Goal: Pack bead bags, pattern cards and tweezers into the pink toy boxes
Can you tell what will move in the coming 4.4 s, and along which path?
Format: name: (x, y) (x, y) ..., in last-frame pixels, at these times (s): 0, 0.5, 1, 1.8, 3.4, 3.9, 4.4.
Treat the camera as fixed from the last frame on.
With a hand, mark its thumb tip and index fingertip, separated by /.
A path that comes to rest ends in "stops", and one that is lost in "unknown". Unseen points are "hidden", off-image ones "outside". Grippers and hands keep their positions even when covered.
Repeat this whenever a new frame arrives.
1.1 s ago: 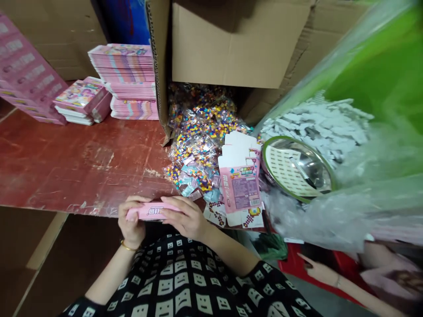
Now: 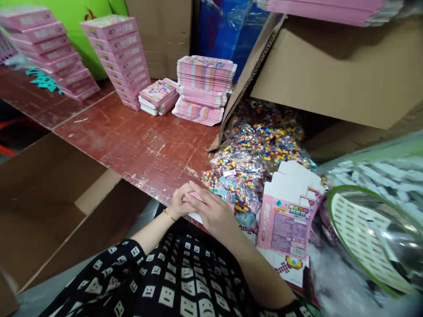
pink toy box: (196, 199) (193, 202) (200, 211) (195, 226) (194, 199) (190, 200) (190, 200)
small stack of flat pink boxes: (288, 222) (288, 222) (288, 222) (288, 222) (281, 217) (282, 210) (286, 211)
left hand: (199, 210)/(197, 190) (202, 214)/(196, 193) (177, 209)/(161, 186) (190, 223)/(183, 217) (202, 195)/(193, 179) (223, 209)/(221, 194) (268, 216)/(256, 192)
right hand: (195, 203)/(181, 193) (201, 211)/(188, 198) (243, 248)/(231, 241) (231, 201)/(233, 205) (289, 258)/(310, 259) (288, 227)/(311, 226) (302, 211)/(305, 212)

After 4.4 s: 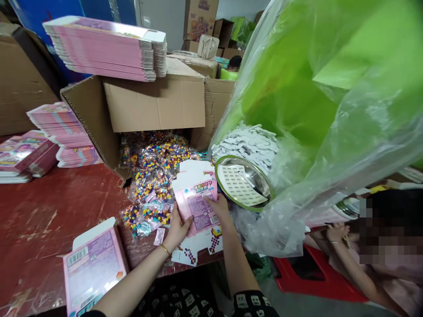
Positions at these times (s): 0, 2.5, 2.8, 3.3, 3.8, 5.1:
pink toy box: (94, 271) outside outside outside (17, 297) (78, 266)
small stack of flat pink boxes: (197, 203) (159, 236) (89, 259) (104, 239) (122, 253) (122, 253)
left hand: (189, 216)/(177, 201) outside/(31, 310) outside unknown
right hand: (204, 196)/(209, 194) (152, 238)/(162, 229) (93, 254)/(102, 248) (119, 243)/(124, 228) (156, 231)/(157, 229) (201, 226)/(205, 225)

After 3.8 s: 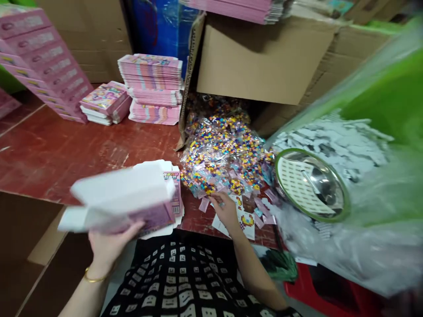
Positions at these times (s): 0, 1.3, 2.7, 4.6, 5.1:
pink toy box: (126, 204) (159, 202) stops
bag of colorful beads: hidden hidden hidden (202, 180) (194, 199)
white pattern card: hidden (251, 219) (243, 200) (218, 176) (210, 188)
left hand: (138, 210)/(128, 202) (201, 185)/(203, 178) unknown
right hand: (211, 198)/(210, 197) (246, 210)/(251, 211) (248, 199)/(244, 195) (218, 175)/(217, 168) (208, 185)/(214, 180)

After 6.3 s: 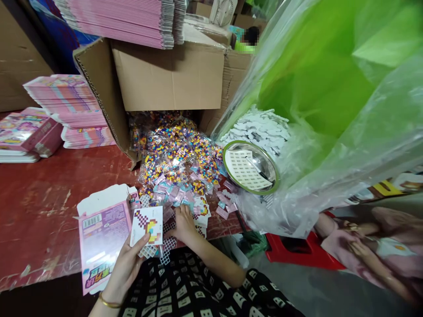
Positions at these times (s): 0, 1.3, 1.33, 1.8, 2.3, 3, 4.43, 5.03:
white pattern card: (147, 226) (170, 226) (170, 226) (165, 227) (161, 225) (159, 223) hidden (165, 217)
teal plastic tweezers: hidden hidden hidden hidden hidden hidden (206, 140) (165, 212)
white plastic grid pegboard: (167, 249) (171, 247) (171, 247) (168, 249) (165, 246) (163, 243) hidden (167, 240)
left hand: (151, 234)/(145, 220) (172, 234)/(163, 216) (171, 234)/(162, 217) (167, 235)/(158, 218) (163, 229)/(155, 219) (162, 226)/(151, 217) unknown
right hand: (165, 238)/(174, 213) (217, 208)/(219, 204) (216, 207)/(218, 204) (210, 206)/(209, 206) (200, 175)/(196, 176) (201, 146)/(208, 144) (206, 138)/(207, 136) (165, 203)/(169, 200)

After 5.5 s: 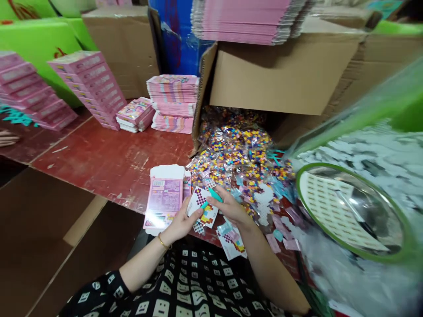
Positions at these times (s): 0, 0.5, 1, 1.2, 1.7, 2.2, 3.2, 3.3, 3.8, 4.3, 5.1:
pink toy box: (164, 201) (164, 204) (206, 223) (190, 233) (183, 196) (180, 208) (187, 214) (186, 215) (183, 215) (196, 248) (199, 249)
bag of colorful beads: hidden hidden (192, 212) (183, 228) (175, 202) (174, 210) (174, 214) (172, 215) (177, 215) hidden hidden
white pattern card: (202, 205) (173, 170) (192, 225) (178, 242) (178, 206) (178, 216) hidden hidden (186, 221) hidden hidden
teal plastic tweezers: (210, 198) (173, 169) (180, 233) (163, 236) (215, 197) (195, 208) (195, 211) (194, 211) (203, 224) hidden hidden
left hand: (202, 208)/(199, 195) (164, 201)/(150, 187) (179, 241)/(172, 223) (181, 231)/(178, 221) (186, 218)/(176, 198) unknown
right hand: (206, 198)/(204, 190) (171, 163)/(175, 160) (225, 221)/(221, 196) (204, 233)/(185, 216) (222, 196)/(217, 187) (199, 225)/(201, 211) (196, 233)/(191, 222) (210, 231)/(208, 227) (214, 246)/(236, 218) (216, 218)/(214, 221) (208, 215)/(204, 211)

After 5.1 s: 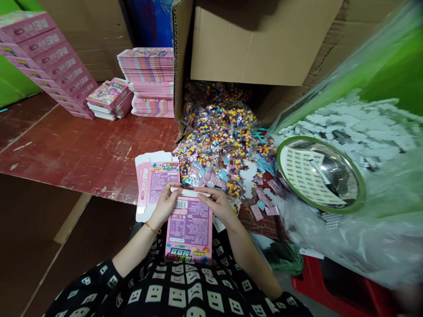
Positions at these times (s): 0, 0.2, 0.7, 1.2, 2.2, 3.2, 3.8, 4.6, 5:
pink toy box: (190, 227) (190, 231) (191, 227) (104, 167) (109, 168) stops
bunch of white pattern cards: (207, 213) (207, 213) (207, 213) (207, 213) (207, 213) (229, 207) (230, 208) (226, 214) (226, 210)
left hand: (182, 188)/(180, 188) (180, 191)/(176, 199) (191, 202)/(180, 190) (93, 168)/(90, 166) (164, 188)/(152, 173) (216, 221)/(223, 210) (217, 220)/(220, 205) (216, 233)/(223, 207) (219, 234)/(223, 204)
right hand: (197, 196)/(193, 193) (198, 197)/(193, 191) (201, 201)/(199, 195) (218, 190)/(215, 188) (213, 211)/(210, 196) (229, 199)/(230, 189) (225, 206)/(232, 199) (217, 213)/(224, 212) (218, 212)/(223, 208)

